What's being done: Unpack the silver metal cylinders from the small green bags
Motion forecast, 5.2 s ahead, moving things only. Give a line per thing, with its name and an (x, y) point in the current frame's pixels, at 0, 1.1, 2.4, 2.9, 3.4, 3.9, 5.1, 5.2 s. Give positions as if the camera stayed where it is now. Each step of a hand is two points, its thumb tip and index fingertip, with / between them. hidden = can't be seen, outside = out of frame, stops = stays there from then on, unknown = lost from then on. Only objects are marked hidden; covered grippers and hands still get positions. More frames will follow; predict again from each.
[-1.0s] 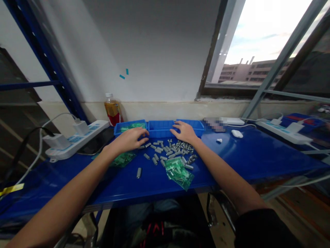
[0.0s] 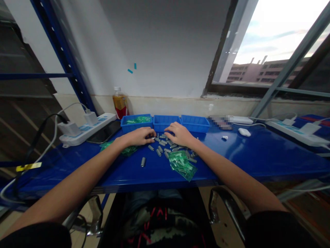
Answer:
silver metal cylinder: (154, 138) (160, 130) (162, 132) (161, 130) (183, 119) (181, 121) hidden hidden
silver metal cylinder: (154, 137) (154, 137) (154, 137) (154, 137) (154, 137) (158, 141) (161, 133) (161, 132)
left hand: (155, 140)/(155, 138) (159, 132)/(161, 126) (160, 134)/(160, 132) (159, 131)/(158, 135) (156, 142)/(158, 140) (157, 141)/(156, 140) (160, 132)/(159, 135) (161, 135)/(161, 132)
right hand: (165, 134)/(165, 132) (160, 136)/(161, 132) (163, 132)/(165, 136) (164, 131)/(165, 132) (181, 121)/(182, 121) (180, 122)/(181, 123) (163, 135)/(164, 134) (164, 134)/(164, 134)

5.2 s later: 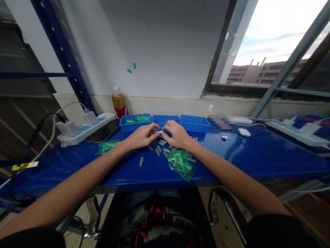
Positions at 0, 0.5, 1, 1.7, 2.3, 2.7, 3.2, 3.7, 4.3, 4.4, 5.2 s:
silver metal cylinder: (160, 132) (160, 131) (181, 118) (180, 119) hidden hidden hidden hidden hidden hidden hidden
silver metal cylinder: hidden hidden hidden (155, 139) (159, 131) (161, 133) (160, 130) (163, 126) (181, 119) (181, 119) hidden
left hand: (160, 134)/(160, 131) (157, 131)/(159, 134) (154, 139)/(156, 138) (153, 139)/(153, 139) (156, 131)/(157, 134) (160, 135)/(161, 130) (160, 134)/(159, 132) (158, 132)/(160, 132) (159, 137)/(157, 136) (159, 136)/(157, 136) (159, 129)/(157, 133)
right hand: (162, 133)/(163, 133) (162, 134)/(161, 131) (180, 120)/(181, 121) (178, 121)/(179, 122) (163, 135)/(162, 130) (163, 132)/(164, 134) (162, 130)/(163, 132) (166, 126)/(168, 127) (179, 122)/(179, 122) (179, 122)/(179, 123) (163, 133)/(163, 132)

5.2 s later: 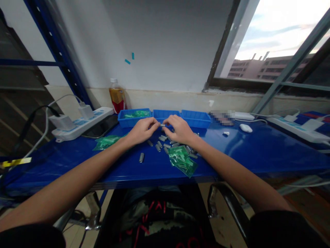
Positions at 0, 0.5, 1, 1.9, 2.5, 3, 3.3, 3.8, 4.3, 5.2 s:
silver metal cylinder: (162, 125) (161, 123) (161, 123) (179, 113) (183, 111) (181, 115) hidden hidden hidden hidden
silver metal cylinder: hidden hidden hidden hidden hidden hidden hidden (160, 138) (160, 127) (161, 126)
left hand: (160, 124)/(158, 128) (160, 126)/(160, 125) (162, 128)/(162, 123) (160, 138)/(160, 138) (159, 140)/(159, 140) (160, 140)/(159, 140) (159, 140)/(159, 140) (159, 139)/(159, 138) (158, 126)/(158, 131) (160, 127)/(158, 132)
right hand: (164, 128)/(164, 127) (163, 125)/(165, 127) (164, 124)/(164, 126) (178, 114)/(179, 116) (181, 114)/(181, 115) (179, 117)/(179, 118) (178, 120)/(179, 116) (177, 123)/(178, 123) (163, 131)/(163, 126) (165, 128)/(164, 127)

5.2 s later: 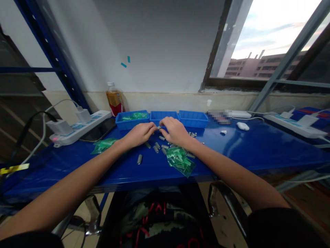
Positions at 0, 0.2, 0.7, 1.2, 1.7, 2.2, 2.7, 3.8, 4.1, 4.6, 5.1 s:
left hand: (157, 129)/(155, 134) (157, 130)/(155, 135) (156, 130)/(154, 136) (157, 130)/(156, 134) (157, 129)/(158, 127) (156, 129)/(159, 127) (157, 129)/(160, 127) (160, 133)/(159, 129) (157, 128)/(156, 132) (157, 130)/(158, 129) (157, 128)/(155, 132)

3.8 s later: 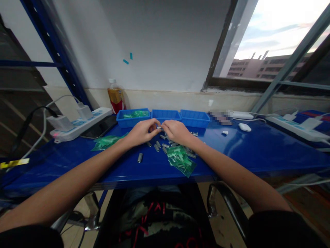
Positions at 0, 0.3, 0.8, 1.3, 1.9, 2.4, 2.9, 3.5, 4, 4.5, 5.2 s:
silver metal cylinder: (159, 127) (160, 124) (159, 126) (159, 127) (160, 125) (159, 126) (160, 127) (179, 113) hidden hidden hidden
silver metal cylinder: hidden hidden hidden hidden hidden hidden hidden (162, 136) (161, 132) (161, 125) (162, 122)
left hand: (161, 130)/(160, 127) (158, 126)/(157, 130) (159, 127)/(159, 127) (158, 126)/(156, 130) (157, 127)/(158, 128) (160, 130)/(159, 126) (157, 126)/(155, 132) (160, 134)/(163, 133) (160, 134)/(160, 132) (160, 129)/(159, 125) (159, 129)/(160, 122)
right hand: (162, 126)/(163, 129) (161, 128)/(161, 124) (161, 127)/(163, 127) (161, 131)/(162, 130) (161, 130)/(161, 125) (162, 125)/(163, 128) (160, 130)/(161, 129) (177, 115)/(176, 116) (171, 117)/(173, 123) (162, 124)/(166, 133) (163, 120)/(166, 130)

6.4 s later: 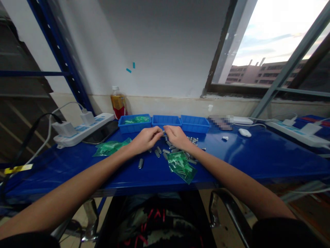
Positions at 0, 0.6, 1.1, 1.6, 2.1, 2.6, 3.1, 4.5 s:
left hand: (163, 134)/(161, 138) (163, 138)/(159, 137) (163, 134)/(161, 142) (163, 134)/(161, 143) (161, 136)/(158, 139) (160, 131)/(158, 140) (159, 133)/(161, 131) (159, 132)/(156, 138)
right hand: (164, 127)/(166, 136) (162, 130)/(164, 137) (163, 129)/(165, 136) (162, 130)/(165, 137) (162, 128)/(165, 138) (161, 133)/(162, 134) stops

